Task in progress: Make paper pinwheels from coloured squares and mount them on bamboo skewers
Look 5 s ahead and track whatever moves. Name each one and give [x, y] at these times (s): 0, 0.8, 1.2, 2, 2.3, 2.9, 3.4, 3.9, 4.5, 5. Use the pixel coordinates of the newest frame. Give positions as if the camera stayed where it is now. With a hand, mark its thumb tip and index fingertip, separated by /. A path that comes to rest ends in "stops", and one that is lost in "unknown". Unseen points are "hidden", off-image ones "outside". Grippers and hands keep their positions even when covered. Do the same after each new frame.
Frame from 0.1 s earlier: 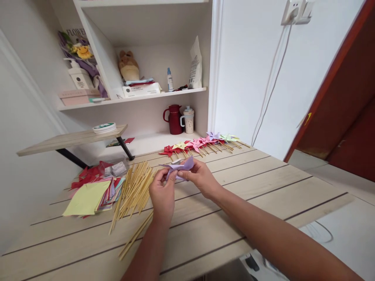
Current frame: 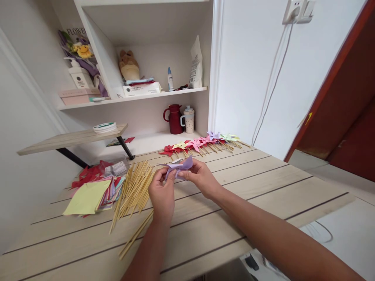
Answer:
purple paper pinwheel: [180, 166] [182, 179] [185, 170] [190, 166] [190, 165] [192, 162] [193, 161] [191, 162] [192, 161] [193, 159]
left hand: [175, 170]/[172, 169] [180, 178]/[183, 176] [184, 177]/[183, 171] [136, 222]/[135, 221] [141, 218]/[141, 220] [155, 177]/[152, 181] [158, 185]/[157, 187] [154, 208]/[153, 214] [148, 203]/[143, 210] [152, 179]/[151, 181]
right hand: [178, 174]/[180, 169] [186, 170]/[183, 173] [188, 167]/[188, 168] [189, 164]/[191, 163] [188, 165]/[191, 164] [190, 162]/[192, 162] [190, 161]/[191, 161] [189, 163]/[192, 163] [190, 161]/[192, 162] [192, 159]/[192, 157]

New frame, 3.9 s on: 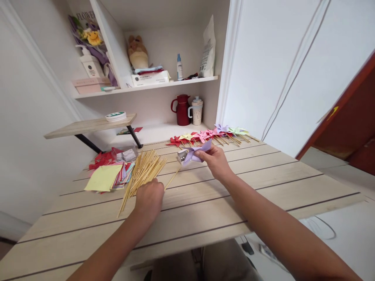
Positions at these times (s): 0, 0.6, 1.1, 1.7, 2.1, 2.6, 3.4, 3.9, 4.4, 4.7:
purple paper pinwheel: [196, 152] [197, 152] [198, 149] [197, 150] [197, 150] [197, 151] [196, 151] [196, 151] [203, 141] [202, 145]
left hand: [160, 191]/[159, 196] [155, 186]/[150, 192] [158, 166]/[158, 168] [158, 172]/[156, 175] [154, 171]/[153, 171] [152, 171]/[152, 174] [161, 176]/[159, 178] [154, 173]/[155, 176] unknown
right hand: [194, 153]/[197, 153] [195, 151]/[197, 152] [197, 149]/[197, 148] [196, 149]/[197, 149] [196, 150]/[196, 149] [196, 150]/[197, 149] [195, 151]/[197, 152] [195, 151]/[197, 152] [201, 143]/[204, 146] [200, 146]/[202, 148]

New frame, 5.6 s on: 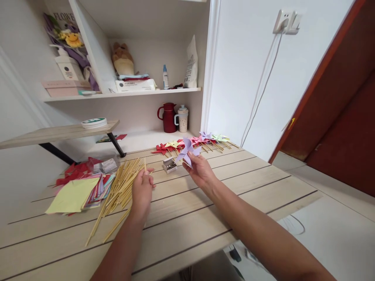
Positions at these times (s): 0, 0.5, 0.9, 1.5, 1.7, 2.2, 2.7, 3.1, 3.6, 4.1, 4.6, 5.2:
purple paper pinwheel: [188, 151] [179, 165] [173, 176] [175, 181] [177, 182] [179, 182] [177, 182] [175, 181] [175, 180] [175, 180] [175, 180] [178, 183]
short bamboo skewer: [145, 170] [151, 167] [161, 168] [163, 169] [161, 171] [166, 170] [173, 172] [176, 173] [176, 172] [176, 172] [175, 173] [177, 177]
left hand: [150, 170]/[154, 171] [153, 164]/[157, 163] [163, 169]/[167, 170] [165, 172]/[167, 169] [161, 172]/[162, 176] [162, 175]/[164, 179] [168, 178]/[170, 181] [170, 180]/[174, 180] [169, 180]/[175, 178] [168, 181]/[174, 177] [167, 182]/[173, 175] [167, 185]/[170, 179]
right hand: [188, 151]/[191, 153] [177, 164]/[179, 164] [177, 171]/[174, 173] [180, 175]/[176, 175] [184, 175]/[179, 176] [185, 175]/[181, 175] [184, 172]/[179, 176] [183, 171]/[180, 176] [181, 172]/[180, 175] [181, 173]/[180, 175] [181, 173]/[180, 175] [183, 178]/[185, 167]

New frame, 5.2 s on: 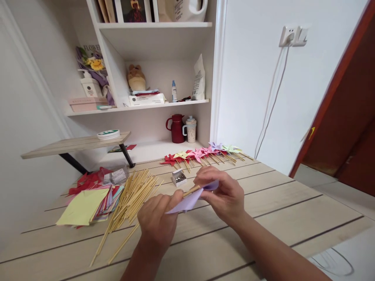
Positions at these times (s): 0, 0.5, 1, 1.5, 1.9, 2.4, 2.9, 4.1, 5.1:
purple paper pinwheel: [191, 199] [191, 201] [194, 188] [195, 192] [196, 190] [194, 184] [194, 178] [162, 168] [158, 169]
short bamboo skewer: [189, 192] [188, 194] [185, 186] [188, 186] [188, 186] [184, 184] [183, 193] [167, 198] [169, 194]
left hand: [179, 201]/[182, 194] [178, 201]/[182, 192] [177, 193]/[179, 183] [168, 191]/[177, 187] [170, 191]/[177, 186] [174, 190]/[178, 188] [187, 191]/[189, 196] [170, 182]/[169, 185] [171, 182]/[170, 184]
right hand: [196, 194]/[199, 181] [195, 194]/[194, 189] [199, 185]/[198, 182] [199, 186]/[199, 179] [199, 183]/[197, 182] [196, 178]/[198, 179] [209, 161]/[205, 149] [169, 202]/[169, 195] [168, 206]/[173, 199]

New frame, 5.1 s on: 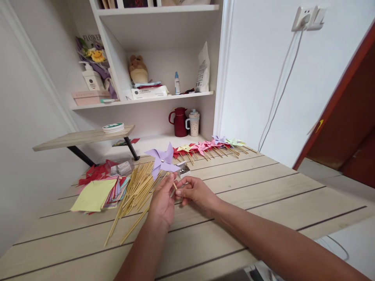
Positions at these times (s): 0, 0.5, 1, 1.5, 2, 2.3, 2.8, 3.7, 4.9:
purple paper pinwheel: [163, 161] [163, 161] [162, 161] [169, 153] [183, 140] [195, 135] [188, 137] [177, 150] [178, 150]
short bamboo skewer: [174, 184] [175, 186] [174, 182] [177, 171] [189, 160] [197, 152] [195, 150] [183, 157] [181, 159]
left hand: [176, 173]/[175, 175] [175, 173]/[176, 175] [174, 173]/[175, 173] [167, 176]/[172, 174] [172, 177]/[176, 179] [178, 178]/[180, 183] [187, 192]/[190, 199] [189, 193]/[193, 200] [185, 189]/[190, 191]
right hand: [174, 195]/[178, 189] [176, 185]/[178, 192] [174, 192]/[180, 191] [177, 184]/[183, 184] [187, 170]/[191, 172] [196, 160]/[198, 162] [195, 157]/[195, 159] [188, 161]/[189, 163] [186, 183]/[190, 188]

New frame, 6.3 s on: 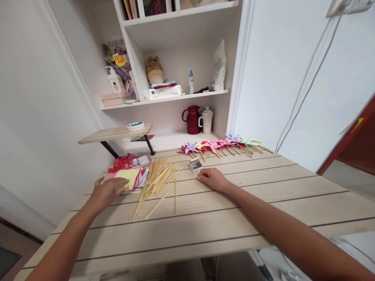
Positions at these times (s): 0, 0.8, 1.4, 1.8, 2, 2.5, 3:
yellow paper square: [127, 178] [126, 158] [209, 159] [206, 165] [204, 167] [197, 171] [197, 169]
left hand: [123, 187]/[127, 185] [119, 162]/[121, 162] [202, 179]/[208, 173] [168, 162]/[170, 161] [168, 162]/[173, 162] [189, 170]/[187, 172] [195, 172]/[195, 171]
right hand: [199, 177]/[202, 183] [196, 167]/[197, 174] [204, 162]/[202, 157] [202, 167]/[201, 163] [201, 170]/[200, 166] [198, 175]/[196, 169] [202, 167]/[201, 167]

